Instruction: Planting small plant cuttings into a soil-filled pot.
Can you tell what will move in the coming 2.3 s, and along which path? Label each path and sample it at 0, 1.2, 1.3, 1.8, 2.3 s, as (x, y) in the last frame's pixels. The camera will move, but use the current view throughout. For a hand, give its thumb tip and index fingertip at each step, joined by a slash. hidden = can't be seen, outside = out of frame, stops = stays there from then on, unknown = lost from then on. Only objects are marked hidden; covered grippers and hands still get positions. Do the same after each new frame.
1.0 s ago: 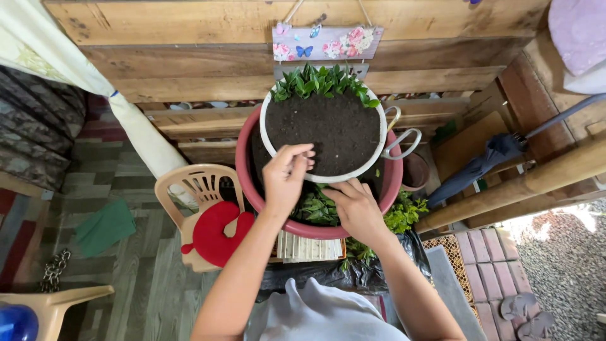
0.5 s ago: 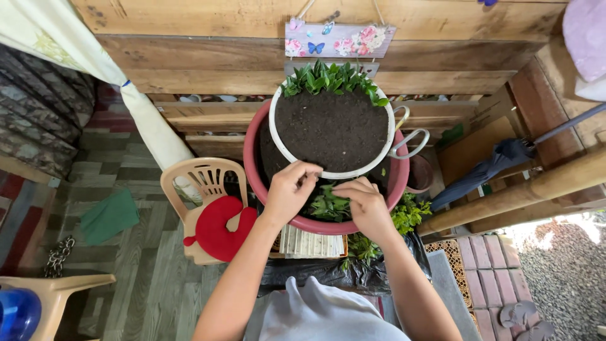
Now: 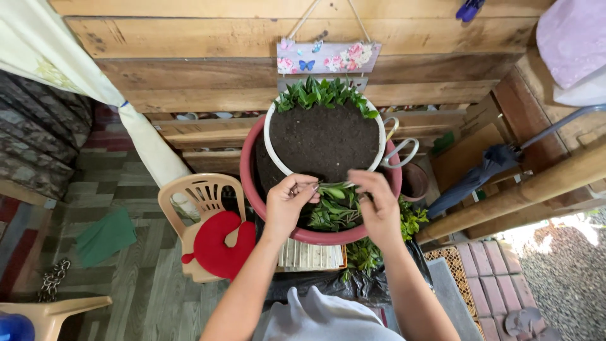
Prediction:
small green plant cutting: (338, 188) (363, 189) (380, 185) (407, 189) (371, 172)
left hand: (313, 187)/(316, 181) (338, 201)/(337, 200) (339, 203)/(340, 203) (380, 241)/(385, 230) (350, 189)/(349, 181)
right hand: (362, 199)/(347, 185) (359, 186)/(358, 180) (370, 185)/(369, 180) (399, 186)/(400, 182) (365, 177)/(360, 171)

